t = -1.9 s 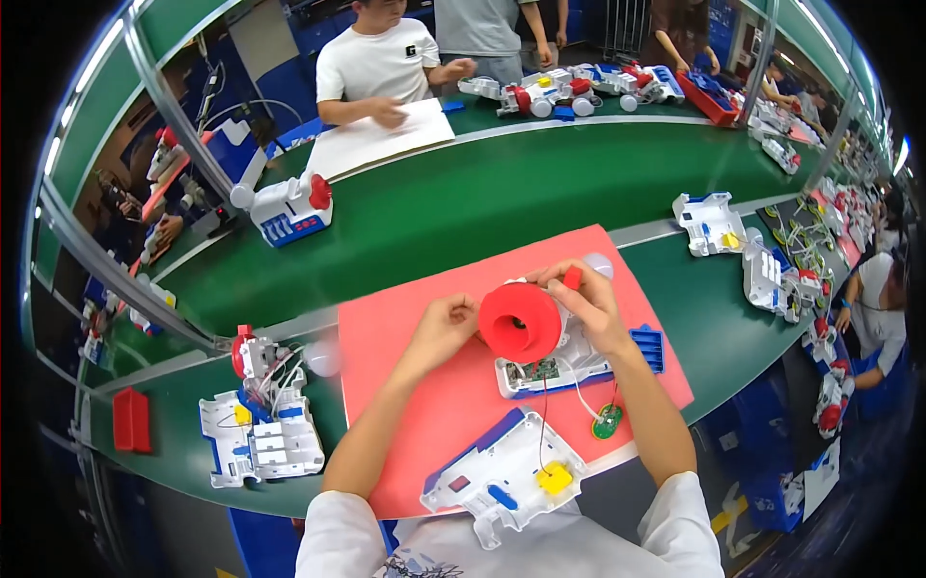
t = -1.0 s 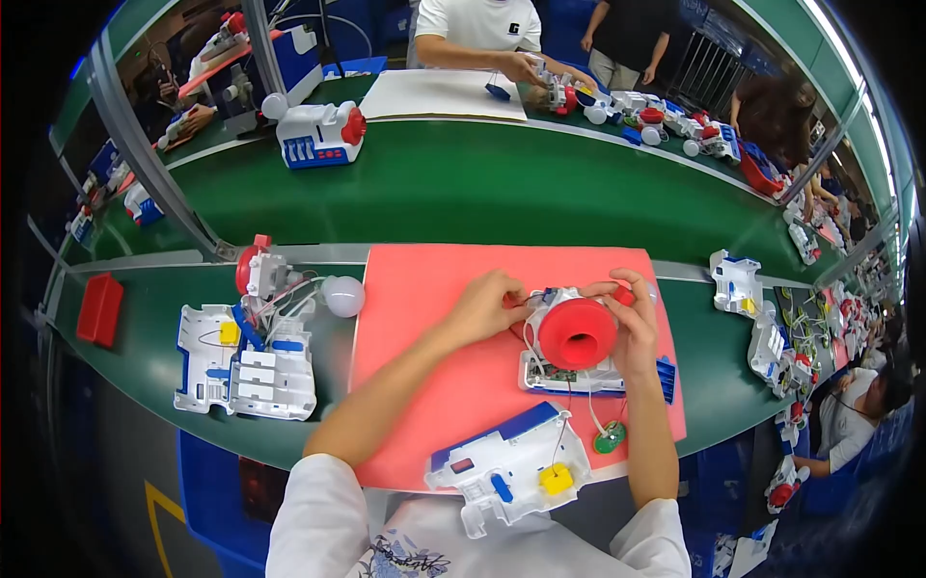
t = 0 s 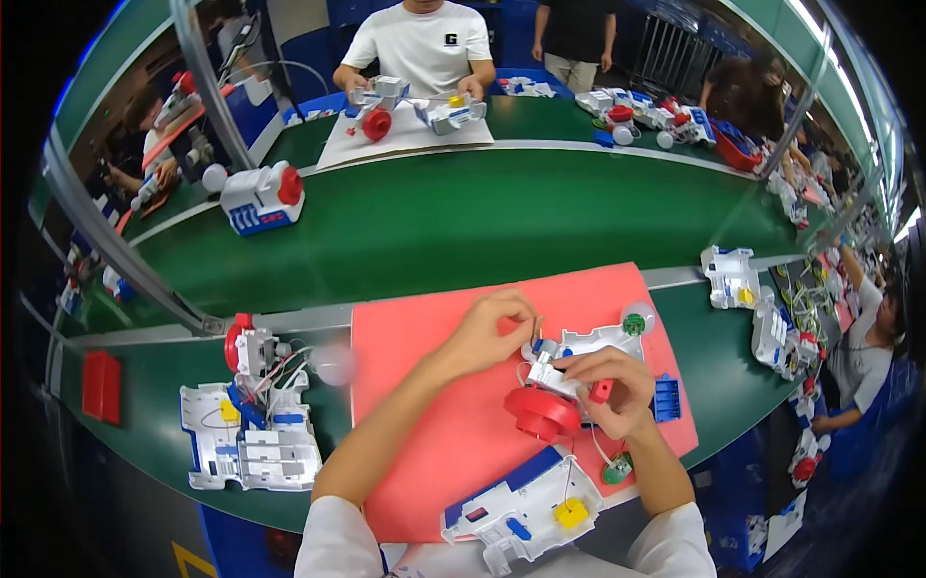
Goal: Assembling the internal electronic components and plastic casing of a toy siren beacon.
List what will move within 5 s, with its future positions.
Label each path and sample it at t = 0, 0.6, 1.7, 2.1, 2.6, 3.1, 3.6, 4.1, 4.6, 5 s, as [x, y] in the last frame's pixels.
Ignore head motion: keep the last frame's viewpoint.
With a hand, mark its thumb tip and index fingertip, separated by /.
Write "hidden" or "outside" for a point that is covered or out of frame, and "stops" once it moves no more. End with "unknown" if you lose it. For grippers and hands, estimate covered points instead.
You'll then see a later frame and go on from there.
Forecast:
red nozzle with white motor assembly: [550, 397] [572, 353] [515, 337] [508, 336] [539, 338] [488, 344] [535, 358] [554, 335] [540, 360] [527, 367]
white and blue casing half with battery compartment: [596, 355] [596, 355] [596, 355] [596, 355] [596, 355] [596, 355] [596, 355] [596, 355] [567, 408] [560, 401]
left hand: [535, 323]/[530, 330] [570, 353]/[536, 295] [499, 360]/[508, 296] [473, 322]/[490, 299] [521, 356]/[505, 296] [497, 382]/[467, 300] [536, 397]/[513, 297] [528, 413]/[522, 379] [510, 438]/[525, 407] [522, 453]/[547, 426]
right hand: [583, 387]/[583, 380] [610, 336]/[618, 324] [568, 342]/[565, 313] [567, 346]/[573, 303] [541, 380]/[557, 310] [563, 371]/[566, 315] [539, 409]/[559, 313] [545, 369]/[565, 306] [540, 400]/[554, 327] [538, 407]/[542, 326]

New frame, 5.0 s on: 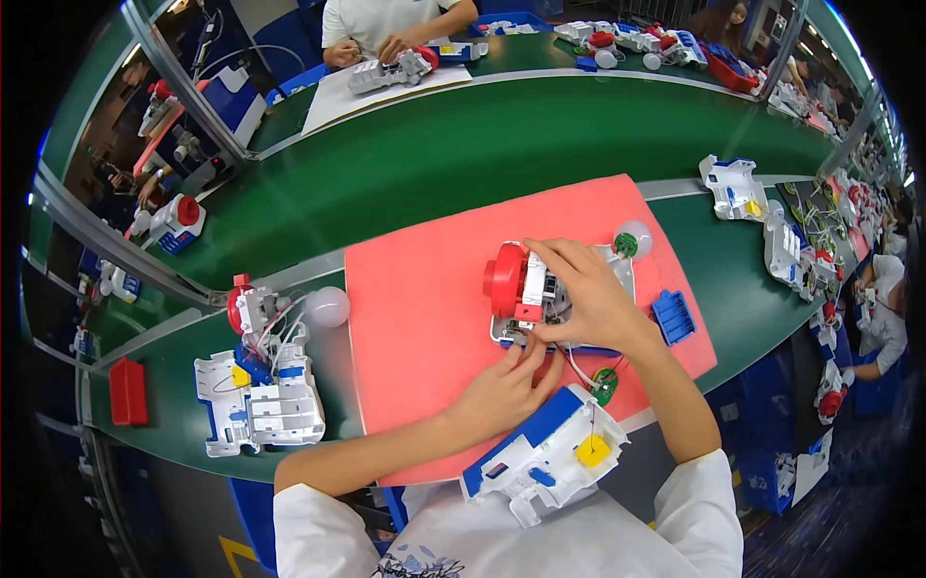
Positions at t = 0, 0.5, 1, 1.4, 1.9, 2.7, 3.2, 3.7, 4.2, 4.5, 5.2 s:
red nozzle with white motor assembly: [521, 285] [515, 280] [527, 277] [521, 290] [509, 296] [475, 246] [476, 250] [482, 231] stops
white and blue casing half with battery compartment: [563, 321] [562, 317] [567, 311] [583, 305] [572, 312] [526, 260] [523, 260] [531, 254] stops
white and blue casing half with yellow insert: [547, 452] [547, 452] [547, 452] [547, 452] [547, 452] [547, 452] [547, 452] [547, 452] [422, 367] [403, 368] [403, 368]
green circuit board with yellow button: [603, 386] [603, 386] [603, 386] [603, 386] [603, 386] [603, 386] [603, 386] [603, 386] [603, 386] [571, 341] [564, 347]
blue ribbed plastic panel: [673, 316] [673, 316] [673, 316] [673, 316] [673, 316] [673, 316] [673, 316] [651, 305] [669, 347] [577, 401] [496, 306]
left hand: [532, 383]/[554, 351] [524, 391]/[545, 356] [501, 279]/[483, 243] [515, 327]/[508, 266] [507, 347]/[503, 266] [452, 216]/[449, 222] [469, 209]/[478, 225] [502, 387]/[476, 323] [396, 346]/[405, 292] [541, 424]/[542, 379] [471, 322]/[479, 295]
right hand: [540, 329]/[532, 241] [534, 322]/[533, 241] [528, 331]/[538, 245] [537, 363]/[547, 282] [541, 366]/[536, 307] [580, 312]/[582, 270] [519, 300]/[535, 263] [631, 326]/[637, 273] [651, 308]/[648, 297] [588, 360]/[588, 330] [571, 371]/[570, 332]

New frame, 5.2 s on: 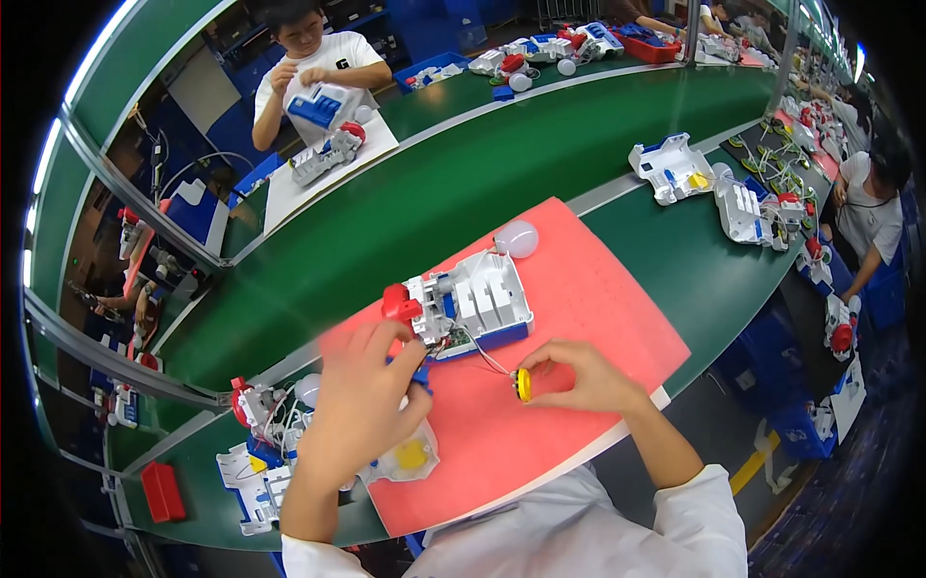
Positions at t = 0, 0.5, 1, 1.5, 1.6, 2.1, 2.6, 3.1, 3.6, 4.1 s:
white and blue casing half with battery compartment: [477, 305] [477, 305] [477, 305] [477, 305] [477, 305] [477, 305] [485, 311] [494, 305] stops
green circuit board with yellow button: [521, 384] [529, 351] [529, 364] [502, 341] [502, 325] [549, 294] [556, 308] [541, 290] [537, 296] [536, 304]
blue ribbed plastic panel: [418, 376] [494, 475] [569, 262] [573, 300] [550, 325] [466, 376] stops
left hand: [414, 388]/[416, 364] [484, 472]/[483, 447] [490, 314]/[516, 275] [530, 355]/[534, 337] [533, 358]/[540, 361] [448, 331]/[447, 325] [496, 308]/[491, 267] [510, 319]/[494, 283] [517, 322]/[501, 286] [521, 326]/[504, 287]
right hand: [533, 405]/[523, 370] [533, 374]/[523, 338] [536, 383]/[526, 349] [507, 367]/[498, 324] [512, 354]/[490, 311] [564, 313]/[545, 285] [565, 324]/[550, 297] [546, 310]/[539, 282] [549, 310]/[534, 279] [550, 317]/[535, 287]

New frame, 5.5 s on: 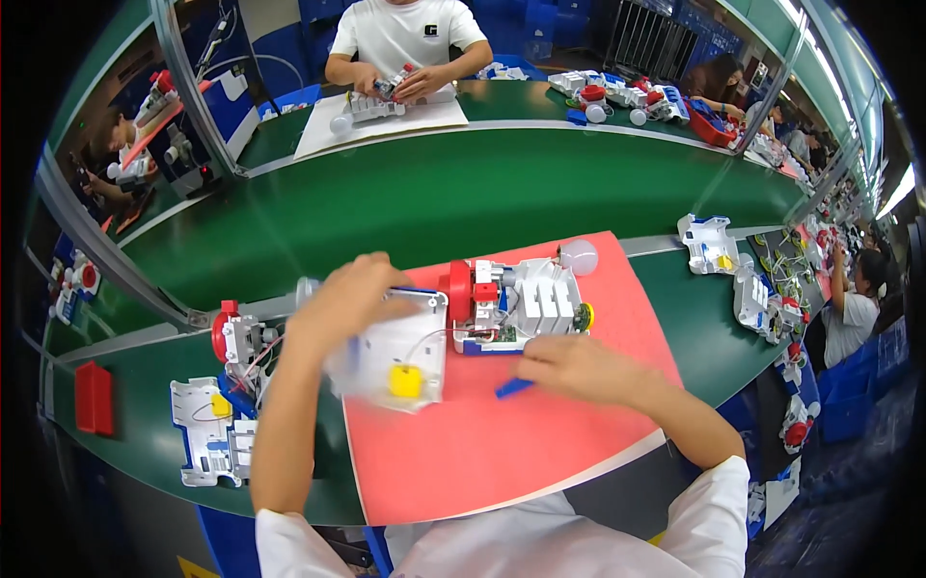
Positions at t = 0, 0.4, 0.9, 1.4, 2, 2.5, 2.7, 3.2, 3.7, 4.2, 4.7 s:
white and blue casing half with yellow insert: [386, 347] [373, 305] [366, 305] [368, 301] [378, 319] [362, 325] [358, 311] [380, 331] [565, 257] [629, 239] [634, 246]
blue ribbed plastic panel: [514, 386] [503, 327] [493, 344] [509, 345] stops
translucent globe light: [577, 257] [577, 257] [577, 257] [585, 264] [561, 246] [560, 249] [554, 249] [557, 253] [561, 251] [566, 248] [572, 245]
left hand: [408, 309]/[400, 288] [409, 299]/[421, 272] [459, 354]/[451, 324] [463, 356]/[442, 334] [349, 312]/[338, 271] [350, 269]/[334, 264] [342, 251]/[334, 248] [361, 248]/[335, 229] [569, 228]/[626, 205] [565, 242]/[592, 180] [562, 313]/[555, 303]
right hand: [536, 383]/[522, 369] [524, 339]/[512, 312] [518, 350]/[504, 332] [581, 283]/[574, 249] [569, 255]/[556, 224] [561, 253]/[548, 230] [556, 252]/[543, 231] [557, 254]/[551, 226] [584, 283]/[522, 231] [659, 282]/[632, 246] [656, 308]/[645, 261]

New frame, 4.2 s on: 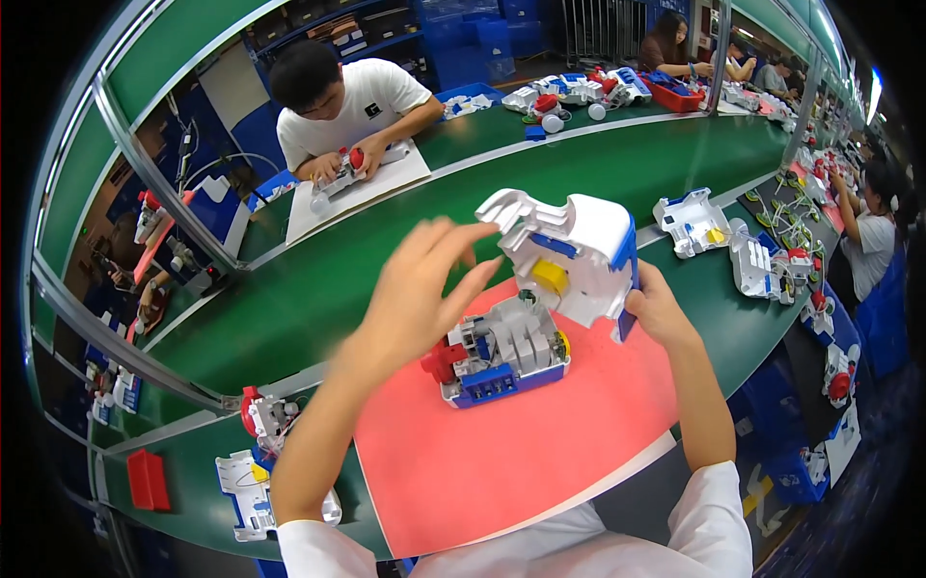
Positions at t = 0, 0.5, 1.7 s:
white and blue casing half with yellow insert: [570, 259] [574, 266] [490, 342]
left hand: [495, 286]/[502, 220] [535, 342]/[529, 333] [445, 305]/[445, 296]
right hand: [610, 293]/[588, 258] [610, 321]/[600, 272] [513, 377]/[499, 310]

